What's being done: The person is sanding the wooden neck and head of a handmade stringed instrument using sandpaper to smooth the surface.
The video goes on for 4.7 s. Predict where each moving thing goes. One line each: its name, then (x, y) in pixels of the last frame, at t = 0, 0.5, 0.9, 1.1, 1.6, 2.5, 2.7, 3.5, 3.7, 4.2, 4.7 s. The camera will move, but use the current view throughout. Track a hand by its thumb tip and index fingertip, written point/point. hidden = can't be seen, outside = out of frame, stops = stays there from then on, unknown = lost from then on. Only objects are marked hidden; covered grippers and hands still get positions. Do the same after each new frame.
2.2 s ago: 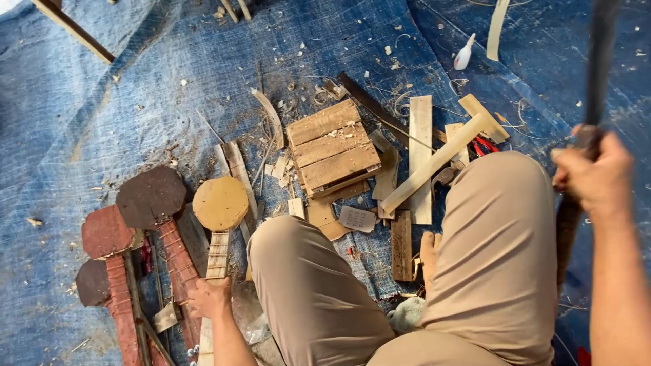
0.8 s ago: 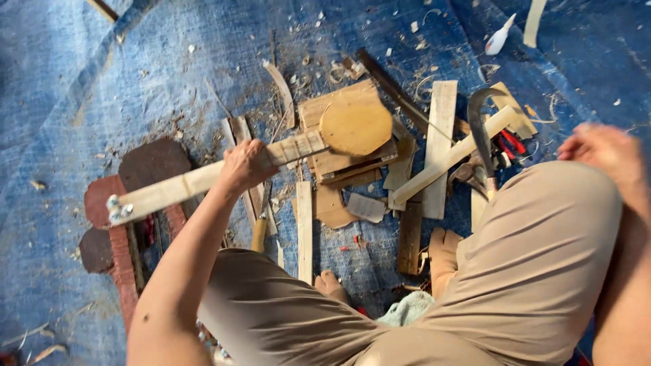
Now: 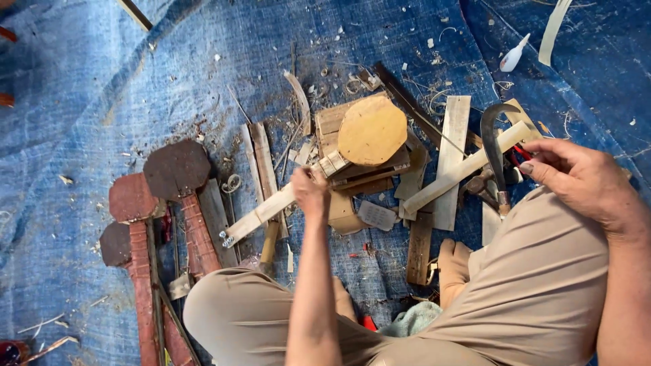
unpainted wooden stringed instrument with yellow octagonal body: (325, 169) (327, 167) (327, 167) (327, 167) (327, 167) (298, 173) (300, 174) (299, 179) (297, 180) (293, 182) (295, 176)
small piece of sandpaper: (376, 216) (376, 216) (392, 220) (412, 195) (412, 178) (412, 175) (404, 142) (378, 137) (374, 128) (377, 118) (381, 119)
left hand: (314, 170)/(310, 171) (359, 215)/(357, 212) (377, 218)/(374, 217) (389, 191)/(388, 187) (397, 180)/(392, 174) (266, 194)/(261, 187) (275, 207)/(267, 186) (274, 206)/(270, 178) (267, 209)/(263, 183) (268, 211)/(262, 182) (270, 204)/(264, 179)
right hand: (532, 171)/(529, 150) (540, 170)/(538, 146) (541, 167)/(539, 147) (499, 180)/(491, 159) (427, 196)/(417, 183) (429, 193)/(416, 176) (417, 159)/(407, 142) (379, 152)/(368, 149) (377, 146)/(366, 142) (380, 137)/(368, 125) (383, 132)/(370, 130)

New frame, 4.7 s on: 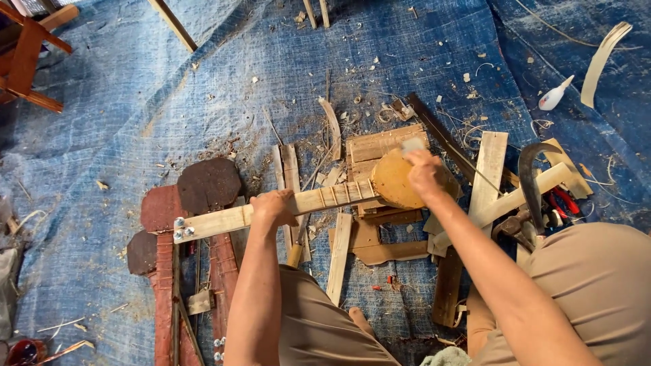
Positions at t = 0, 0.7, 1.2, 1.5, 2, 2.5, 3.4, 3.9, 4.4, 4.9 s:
small piece of sandpaper: (413, 146) (392, 159) (427, 164) (401, 173) (423, 173) (429, 173) (387, 164) (382, 156) (371, 149) (380, 155)
left hand: (297, 225)/(292, 199) (296, 224)/(290, 195) (297, 216)/(295, 197) (296, 218)/(293, 196) (296, 221)/(291, 197) (295, 217)/(293, 196) (294, 227)/(289, 200) (294, 226)/(292, 198) (293, 212)/(293, 196) (285, 198)/(288, 198)
right hand: (412, 160)/(400, 156) (395, 172)/(385, 170) (431, 185)/(418, 170) (411, 192)/(393, 184) (427, 192)/(413, 180) (430, 193)/(421, 179) (393, 186)/(380, 173) (388, 174)/(375, 165) (374, 166)/(363, 160) (390, 168)/(373, 168)

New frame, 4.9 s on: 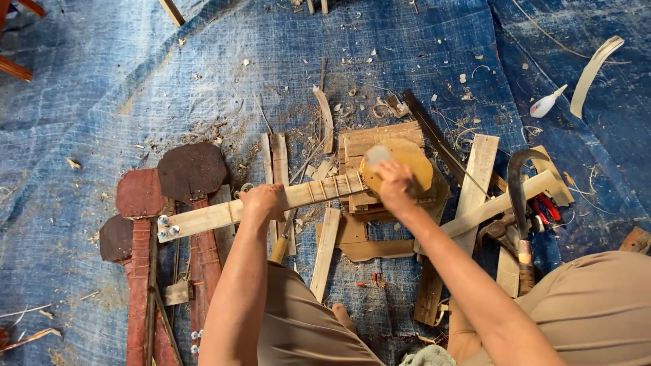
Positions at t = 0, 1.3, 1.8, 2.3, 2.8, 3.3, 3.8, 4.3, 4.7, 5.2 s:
small piece of sandpaper: (377, 157) (419, 161) (410, 171) (413, 173) (419, 161) (410, 156) (384, 160) (398, 143) (397, 134) (398, 132)
left hand: (278, 195)/(280, 194) (284, 200)/(288, 193) (288, 223)/(287, 196) (289, 222)/(289, 194) (289, 209)/(289, 193) (288, 219)/(288, 191) (287, 219)/(288, 195) (289, 224)/(288, 198) (290, 224)/(288, 198) (288, 212)/(289, 195)
right hand: (387, 170)/(370, 169) (423, 179)/(416, 168) (414, 192)/(404, 180) (417, 192)/(407, 182) (423, 179)/(411, 169) (417, 175)/(402, 167) (399, 182)/(378, 171) (403, 156)/(393, 152) (403, 151)/(391, 145) (403, 143)/(388, 141)

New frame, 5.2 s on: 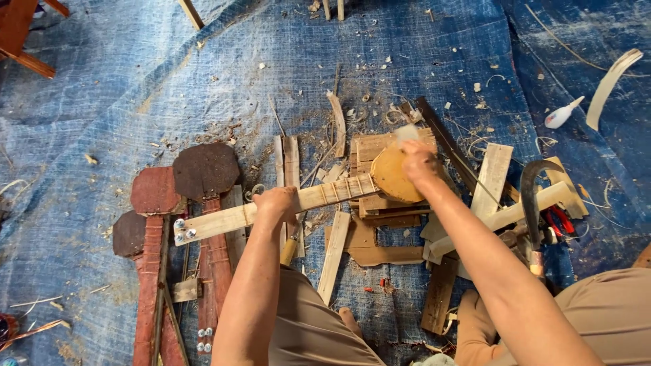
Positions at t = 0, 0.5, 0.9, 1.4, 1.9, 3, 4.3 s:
small piece of sandpaper: (407, 135) (386, 160) (382, 174) (397, 177) (398, 182) (405, 157) (414, 139)
left hand: (295, 210)/(297, 194) (288, 206)/(294, 193) (285, 205)/(293, 190) (288, 209)/(293, 190) (285, 202)/(290, 191) (285, 195)/(296, 192) (285, 194)/(292, 196)
right hand: (411, 146)/(397, 144) (399, 177)/(382, 171) (396, 192)/(380, 185) (407, 198)/(393, 188) (409, 202)/(394, 193) (414, 172)/(398, 163) (418, 156)/(409, 147)

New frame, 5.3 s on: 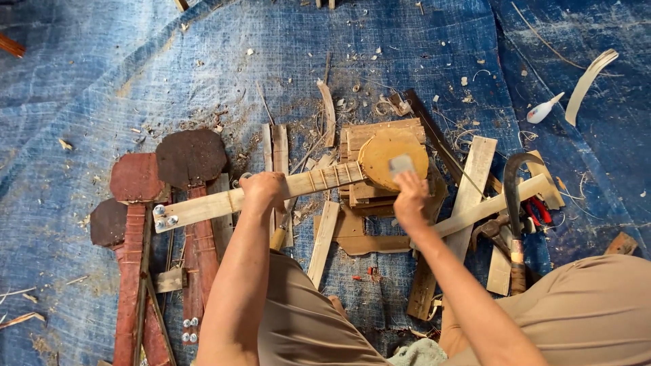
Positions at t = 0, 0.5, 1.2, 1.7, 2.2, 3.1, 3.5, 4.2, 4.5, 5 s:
unpainted wooden stringed instrument with yellow octagonal body: (308, 182) (312, 187) (311, 188) (308, 187) (309, 187) (325, 188) (335, 198) (341, 199) (336, 192) (336, 200)
small piece of sandpaper: (401, 165) (414, 151) (423, 148) (400, 154) (388, 151) (455, 182) (441, 183) (438, 185) (436, 181) (404, 172)
left hand: (279, 185)/(285, 186) (282, 198)/(288, 188) (284, 194)/(283, 192) (278, 199)/(283, 188) (277, 187)/(283, 191) (296, 222)/(297, 191) (306, 226)/(308, 217) (316, 224)/(314, 207) (317, 205)/(316, 198) (324, 200)/(312, 203)
right hand: (406, 182)/(393, 176) (419, 174)/(409, 164) (432, 158)/(415, 156) (401, 164)/(390, 162) (394, 161)/(384, 159) (459, 193)/(465, 175) (448, 187)/(454, 173) (442, 187)/(449, 173) (439, 186)/(446, 171) (410, 197)/(398, 181)

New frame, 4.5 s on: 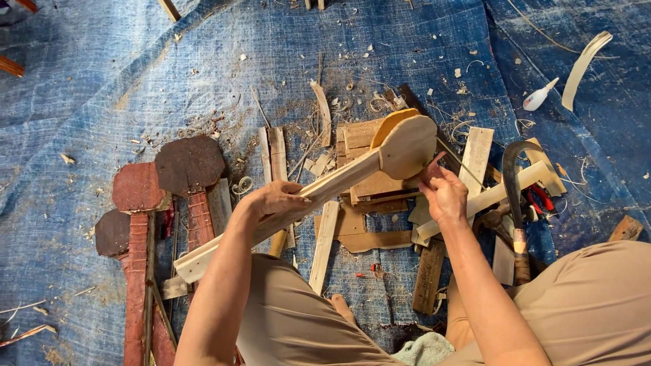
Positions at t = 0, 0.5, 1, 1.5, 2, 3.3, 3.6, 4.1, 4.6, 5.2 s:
unpainted wooden stringed instrument with yellow octagonal body: (328, 188) (329, 196) (315, 188) (311, 167) (312, 174) (302, 174) (305, 181) stops
small piece of sandpaper: (427, 173) (396, 165) (442, 184) (393, 233) (389, 222) (392, 205) (430, 164) (393, 141) (377, 150) (372, 158)
square wooden plank block: (378, 163) (378, 163) (378, 163) (389, 176) (383, 174) (377, 158) (371, 149) stops
left hand: (309, 202)/(308, 196) (316, 197)/(305, 201) (299, 184)/(288, 194) (291, 173)/(282, 188) (288, 177)/(282, 192) (285, 180)/(275, 190) (289, 187)/(278, 192) stops
right hand: (430, 177)/(437, 162) (403, 190)/(390, 175) (451, 192)/(454, 187) (396, 210)/(393, 218) (393, 202)/(392, 210) (410, 185)/(400, 192) (419, 166)/(432, 155) (396, 160)/(388, 144) (377, 162)/(373, 162) (385, 177)/(374, 167)

